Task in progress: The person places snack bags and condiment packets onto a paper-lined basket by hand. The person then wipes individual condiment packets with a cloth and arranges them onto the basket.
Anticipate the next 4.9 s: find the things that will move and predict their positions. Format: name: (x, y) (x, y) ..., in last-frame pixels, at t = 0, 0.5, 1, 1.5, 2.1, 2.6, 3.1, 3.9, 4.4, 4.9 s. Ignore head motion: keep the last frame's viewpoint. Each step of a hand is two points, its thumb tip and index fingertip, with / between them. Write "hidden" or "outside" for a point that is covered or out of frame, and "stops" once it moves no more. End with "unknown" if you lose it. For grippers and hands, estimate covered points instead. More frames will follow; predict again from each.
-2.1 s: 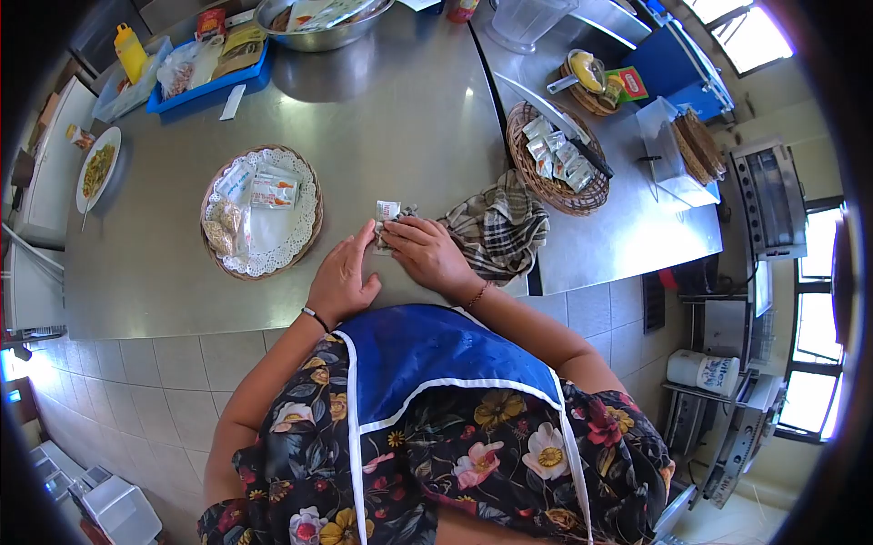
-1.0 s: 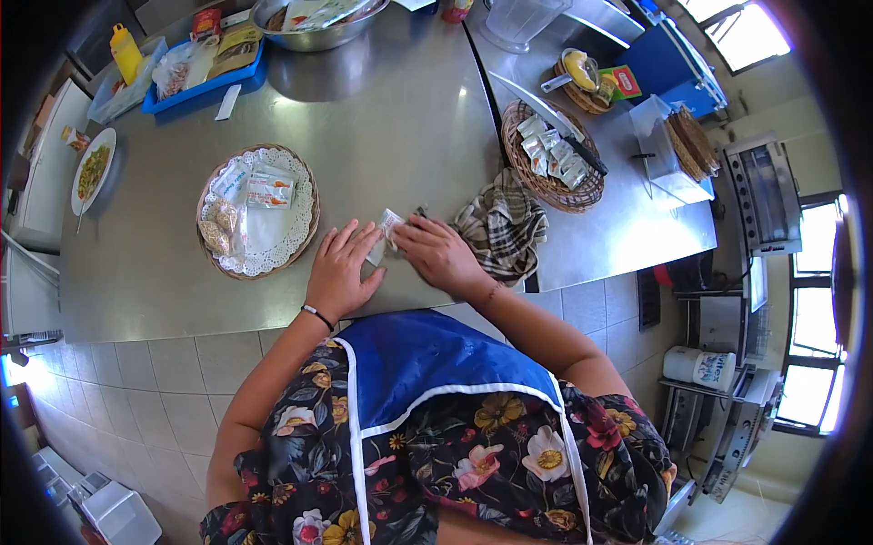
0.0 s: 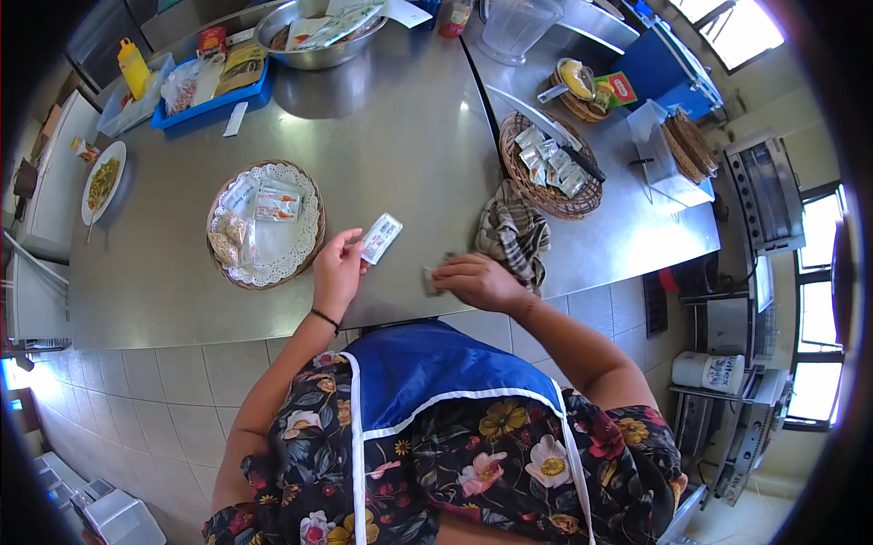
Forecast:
plaid cloth: (513, 237) (488, 238) (485, 238) (489, 238) (505, 235) (501, 238) (492, 229) (511, 224) (524, 232) (493, 241)
white condiment packet: (381, 238) (379, 227) (384, 221) (380, 228) (383, 228) (379, 231) (386, 220) (374, 232) (394, 248) (411, 277)
left hand: (359, 240)/(362, 233) (367, 281)/(366, 257) (368, 281)/(365, 257) (369, 281)/(367, 253) (370, 281)/(368, 253) (370, 280)/(369, 254) (370, 279)/(369, 252) (378, 244)/(370, 239) (395, 259)/(405, 258) (399, 279)/(401, 272)
right hand: (453, 287)/(440, 283) (387, 257)/(366, 241) (383, 250)/(364, 238) (394, 248)/(375, 232) (414, 226)/(401, 210) (403, 240)/(387, 228) (393, 250)/(374, 238) (446, 226)/(439, 198) (461, 235)/(451, 228) (422, 252)/(396, 232)

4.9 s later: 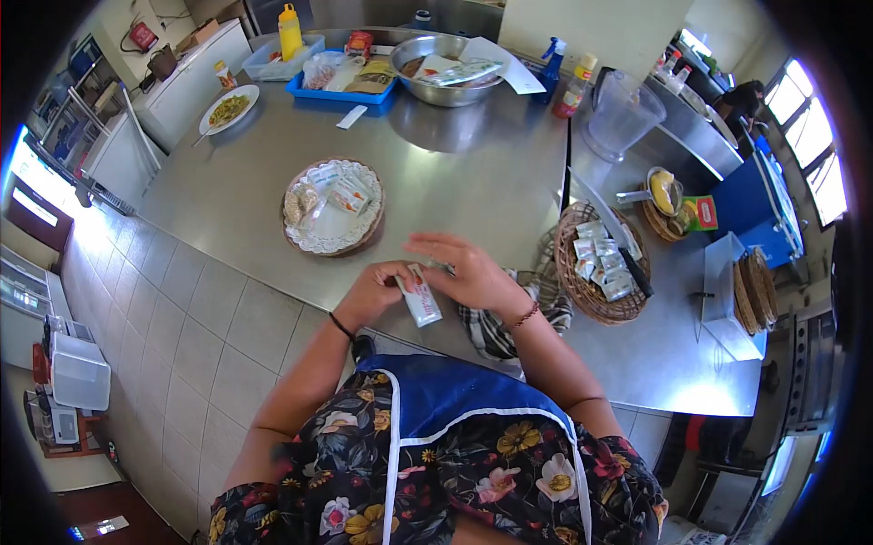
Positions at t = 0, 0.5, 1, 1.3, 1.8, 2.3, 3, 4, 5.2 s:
plaid cloth: (525, 313) (525, 313) (525, 313) (525, 313) (525, 313) (525, 313) (525, 313) (530, 300) (520, 288)
white condiment packet: (419, 300) (345, 212) (345, 198) (347, 198) (342, 206) stops
white condiment packet: hidden hidden hidden hidden hidden (603, 273) (554, 262) (432, 260) (430, 258)
left hand: (407, 295)/(409, 288) (309, 209)/(317, 198) (313, 199)/(329, 197) (314, 200)/(332, 201) (314, 202)/(332, 201) (359, 217)/(365, 201) (457, 274)/(460, 248) (411, 293)/(411, 270) (434, 319)/(435, 284)
right hand: (428, 275)/(412, 247) (351, 211)/(364, 203) (350, 203)/(362, 208) (352, 204)/(364, 210) (391, 218)/(401, 213) (608, 269)/(614, 271) (580, 256)/(580, 256) (487, 264)/(492, 236) (442, 275)/(434, 255)

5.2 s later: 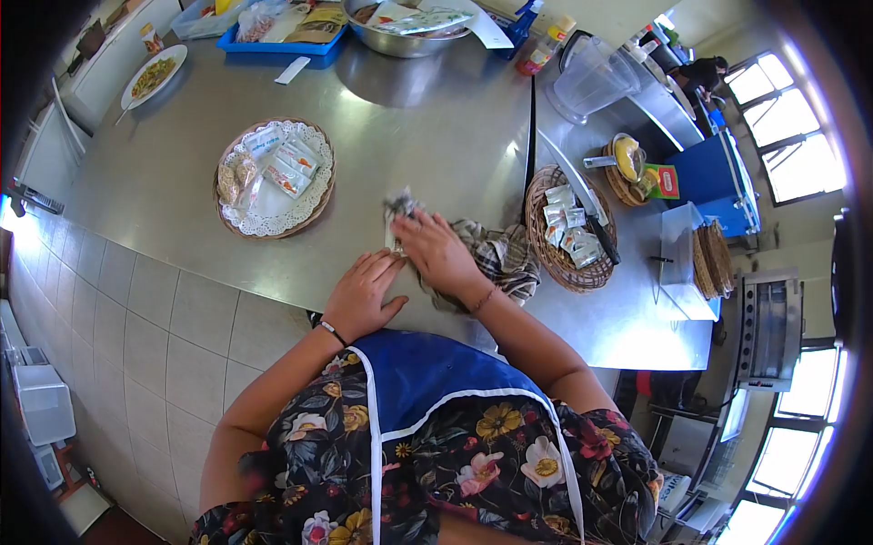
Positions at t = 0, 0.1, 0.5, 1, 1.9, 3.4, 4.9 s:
plaid cloth: (491, 259) (496, 253) (493, 253) (503, 255) (511, 265) (606, 286) (483, 263)
white condiment packet: (393, 232) (397, 229) (397, 231) (399, 230) (400, 229) (384, 249) (372, 251)
left hand: (402, 299)/(401, 261) (403, 300)/(401, 260) (403, 300)/(402, 261) (402, 295)/(403, 263) (385, 232)/(387, 224) (368, 282)/(370, 269) (369, 283)/(373, 263)
right hand: (407, 249)/(397, 227) (420, 223)/(413, 201) (414, 229)/(407, 210) (448, 215)/(442, 204) (455, 229)/(456, 218) (631, 387)/(650, 371) (388, 264)/(378, 240)

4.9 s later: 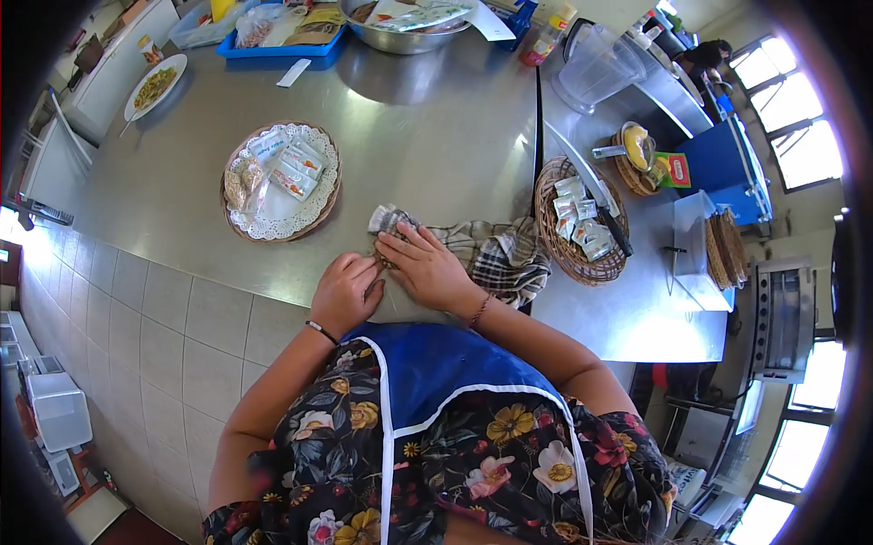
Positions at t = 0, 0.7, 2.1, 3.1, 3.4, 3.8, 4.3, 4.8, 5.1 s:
white condiment packet: (381, 251) (391, 232) (378, 247) (301, 159) (296, 162) (298, 150) (302, 136) (315, 140) (315, 140)
left hand: (379, 283)/(382, 262) (379, 282)/(381, 263) (354, 248)/(359, 227) (249, 178)/(270, 185) (253, 179)/(269, 184) (271, 161)/(283, 165) (267, 163)/(281, 170) (267, 165)/(284, 170) (267, 174)/(279, 168)
right hand: (398, 263)/(386, 239) (402, 272)/(392, 247) (375, 252)/(389, 242) (311, 157)/(319, 155) (301, 164)/(315, 156) (303, 147)/(317, 138) (306, 162)/(306, 155) (404, 168)/(407, 162) (575, 217)/(577, 217)

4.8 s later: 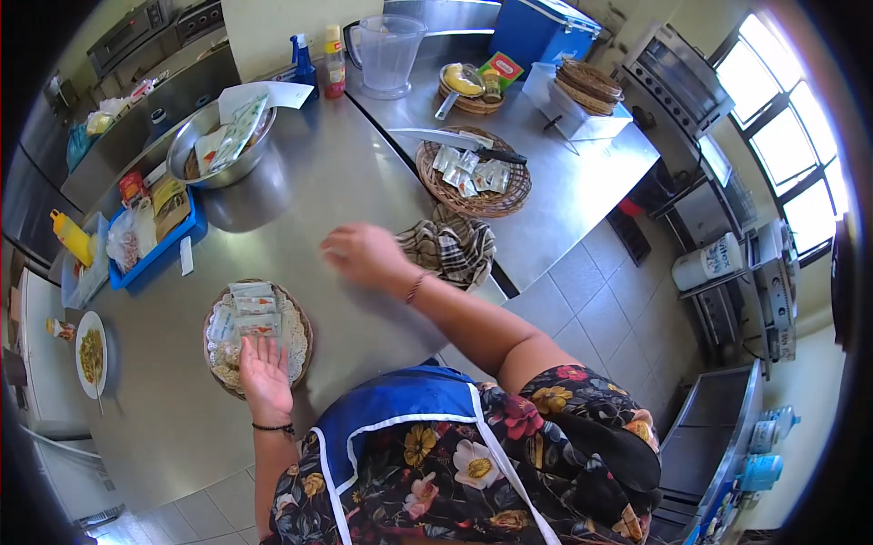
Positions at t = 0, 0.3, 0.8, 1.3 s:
white condiment packet: hidden hidden (467, 179) (402, 272)
left hand: (240, 339)/(250, 332) (248, 345)/(247, 333) (348, 318)/(331, 306) (378, 321)/(363, 307)
right hand: (332, 256)/(329, 251) (466, 177)/(467, 175) (470, 167)/(477, 166) (408, 245)/(407, 248)

